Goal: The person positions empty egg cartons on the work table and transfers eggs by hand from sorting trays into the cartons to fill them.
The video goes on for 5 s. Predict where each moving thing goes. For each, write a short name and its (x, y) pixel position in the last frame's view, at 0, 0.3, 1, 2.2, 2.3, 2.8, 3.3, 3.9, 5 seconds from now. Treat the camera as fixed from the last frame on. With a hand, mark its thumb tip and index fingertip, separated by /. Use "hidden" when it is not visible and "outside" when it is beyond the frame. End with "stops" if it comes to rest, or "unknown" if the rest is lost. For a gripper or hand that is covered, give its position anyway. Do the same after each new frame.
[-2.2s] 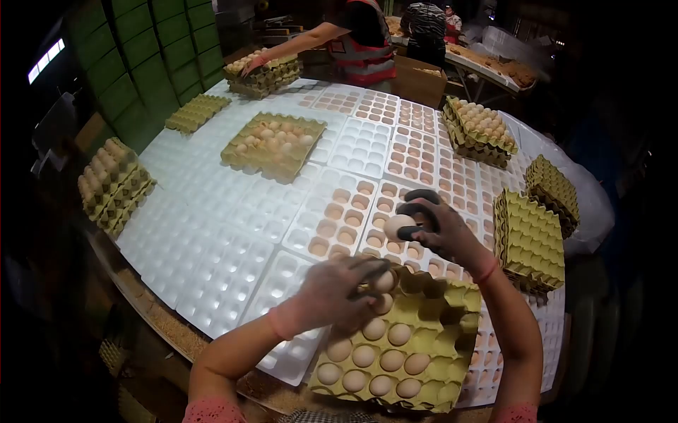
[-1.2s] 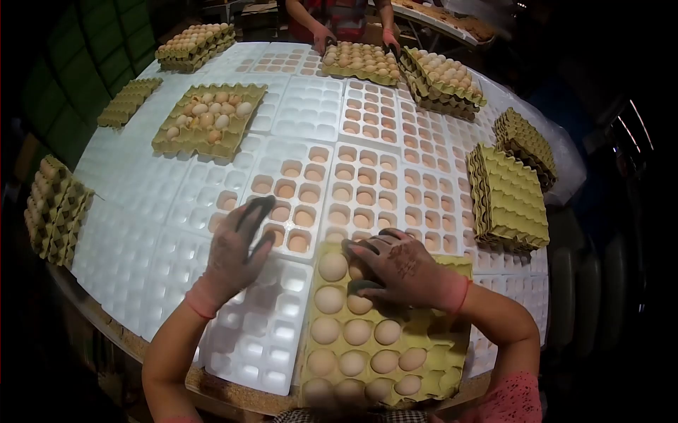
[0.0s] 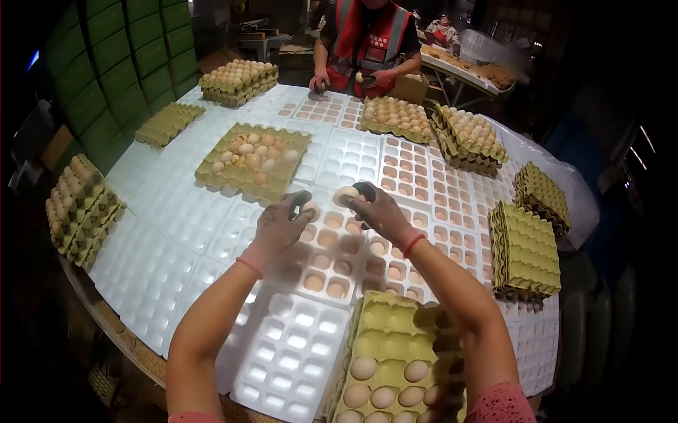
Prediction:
pale egg: hidden hidden hidden outside (307, 390) hidden hidden hidden hidden
pale egg: hidden hidden hidden hidden (350, 414) (350, 414) (350, 414) outside (258, 353)
left hand: (309, 215)/(307, 198) (315, 193)/(309, 179) (322, 251)/(329, 221) (351, 414)/(363, 388) (307, 399)/(308, 369) (265, 309)/(270, 291) (291, 366)/(303, 346) outside/(390, 418) (261, 388)/(261, 367)
right hand: (345, 207)/(352, 198) (322, 189)/(334, 183) (414, 253)/(404, 235) (390, 405)/(396, 389) (390, 408)/(400, 392) (298, 324)/(301, 311) (396, 422)/(398, 399) outside/(458, 407) (270, 360)/(272, 349)

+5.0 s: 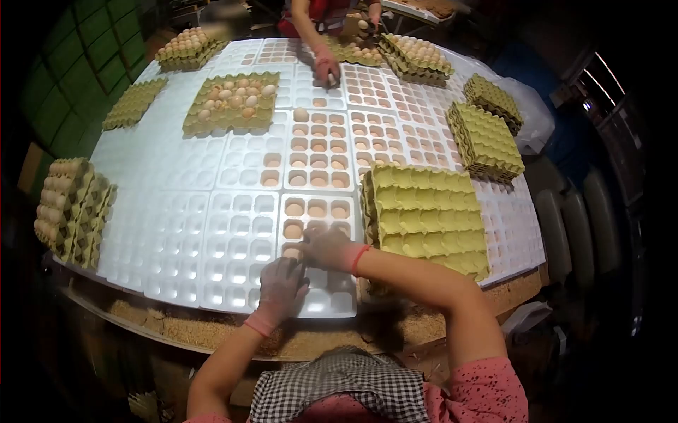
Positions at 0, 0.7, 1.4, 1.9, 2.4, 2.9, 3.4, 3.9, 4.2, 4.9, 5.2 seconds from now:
green pulp egg tray: (426, 222) (469, 209) (488, 140) stops
brown egg: hidden hidden hidden hidden hidden hidden hidden (443, 267) (421, 268) (361, 267) hidden
brown egg: hidden hidden hidden hidden hidden hidden hidden hidden (383, 256) (303, 284) hidden
left hand: (307, 287)/(302, 262) (367, 321)/(362, 277) (395, 278)/(381, 240) (259, 264)/(224, 273) (220, 259)/(182, 256) (152, 247)/(131, 249) (156, 243)/(131, 233) (401, 305)/(409, 277) (401, 259)/(398, 247) (311, 298)/(306, 267) (315, 298)/(311, 273)
right hand: (307, 252)/(304, 244) (492, 249)/(486, 229) (513, 170)/(517, 152) (524, 250)/(526, 242) (509, 229)/(512, 220) (498, 254)/(511, 237) (421, 239)/(436, 219) (448, 275)/(447, 253) (424, 268)/(423, 247) (367, 281)/(368, 253) (343, 275)/(344, 258)

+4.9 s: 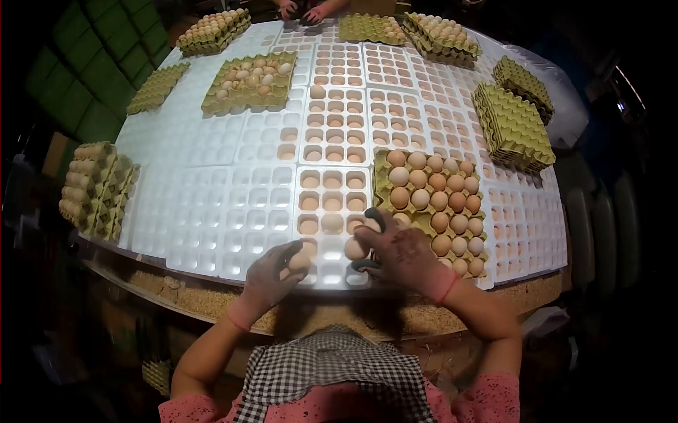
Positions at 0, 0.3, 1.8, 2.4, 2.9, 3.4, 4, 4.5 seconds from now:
green pulp egg tray: (431, 214) (431, 214) (431, 214) (431, 214) (431, 214) (428, 221) (358, 191) (281, 192)
pale egg: hidden hidden (395, 167) (449, 149) hidden hidden hidden hidden
left hand: (306, 276)/(303, 244) (311, 276)/(308, 251) (404, 174)/(403, 158) (440, 160)/(453, 130) (491, 177)/(489, 176) (390, 209)/(378, 202) (282, 184)/(287, 171) (201, 187)/(206, 180)
right hand: (363, 264)/(364, 234) (344, 255)/(347, 238) (430, 189)/(434, 169) (488, 212)/(490, 203) (493, 231)/(501, 220) (477, 227)/(476, 211) (434, 181)/(421, 170) (348, 264)/(348, 246)

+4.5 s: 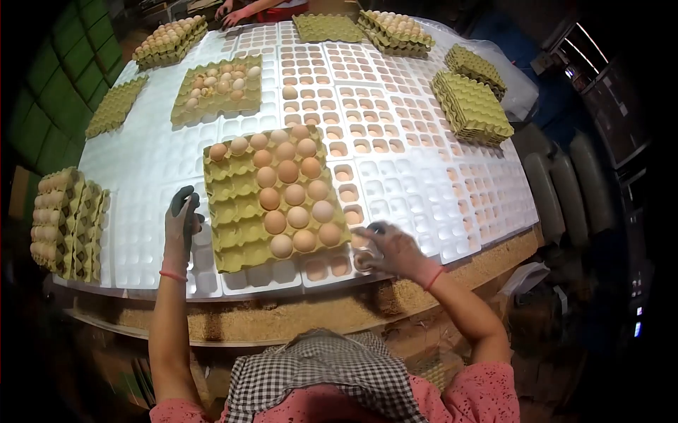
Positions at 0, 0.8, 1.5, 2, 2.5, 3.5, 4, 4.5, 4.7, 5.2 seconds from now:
brown egg: hidden hidden hidden hidden hidden (311, 123) (362, 145) hidden hidden hidden
left hand: (196, 199)/(197, 192) (392, 283)/(399, 249) (289, 216)/(282, 202) (308, 225)/(305, 204) (394, 175)/(385, 171) (259, 127)/(262, 113) (278, 160)/(291, 145) (397, 170)/(401, 160) (432, 142)/(433, 134) (345, 106)/(348, 91)
right hand: (363, 249)/(360, 233) (443, 237)/(458, 222) (341, 221)/(339, 194) (328, 202)/(323, 175) (412, 160)/(417, 151) (315, 127)/(312, 115) (365, 159)/(372, 137) (439, 143)/(442, 141) (435, 147)/(439, 143) (426, 147)/(434, 133)

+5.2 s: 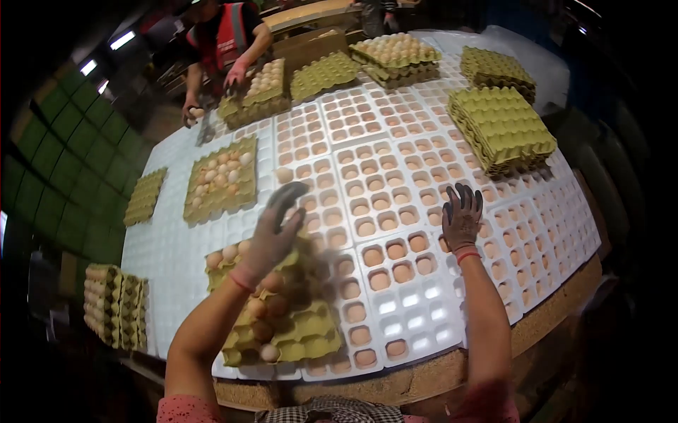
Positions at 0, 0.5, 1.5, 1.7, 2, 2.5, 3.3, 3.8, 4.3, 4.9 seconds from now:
brown egg: hidden hidden (339, 268) (458, 264) hidden hidden hidden hidden hidden hidden
brown egg: hidden hidden (202, 254) (263, 276) hidden hidden hidden hidden hidden hidden
brown egg: hidden hidden (257, 309) (257, 309) (257, 309) (257, 309) (194, 285) hidden hidden hidden
brown egg: hidden (262, 331) (262, 331) (262, 331) (262, 331) (262, 331) (262, 331) (372, 331) hidden hidden
left hand: (298, 214)/(301, 192) (202, 262)/(189, 236) (202, 268)/(196, 247) (257, 293)/(254, 259) (387, 319)/(393, 296) (351, 303)/(351, 272) (194, 288)/(201, 279) (251, 305)/(251, 278) (421, 349)/(427, 325) (260, 359)/(240, 336)
right hand: (444, 208)/(451, 188) (236, 249)/(232, 231) (340, 282)/(354, 255) (452, 268)/(464, 249) (430, 278)/(432, 267) (387, 300)/(384, 284) (259, 345)/(255, 311) (367, 350)/(378, 318) (444, 331)/(443, 323) (424, 324)/(448, 296)

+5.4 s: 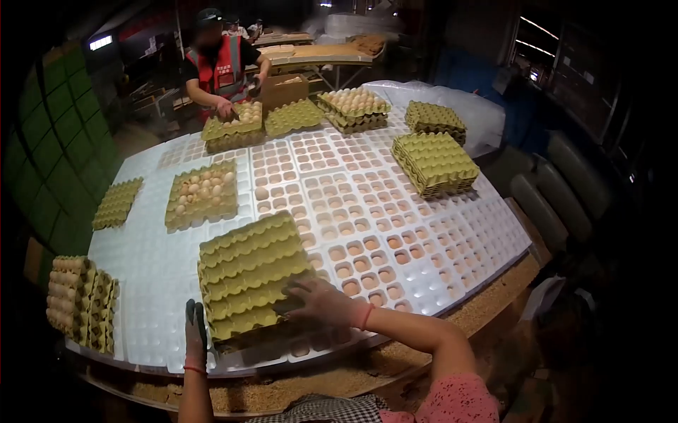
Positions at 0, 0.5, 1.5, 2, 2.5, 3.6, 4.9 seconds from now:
green pulp egg tray: (257, 277) (444, 133) (435, 157) stops
green pulp egg tray: hidden (253, 299) (271, 308) (283, 316) stops
left hand: (198, 311)/(194, 302) (227, 321)/(201, 306) (212, 308)/(218, 308) (311, 364)/(303, 336) (310, 335)/(302, 322) (432, 273)/(432, 262) (289, 280)/(285, 262)
right hand: (307, 305)/(286, 305) (423, 160)/(430, 153) (310, 294)/(314, 282) (346, 350)/(334, 337) (350, 321)/(347, 300) (433, 260)/(430, 253) (315, 296)/(311, 280)

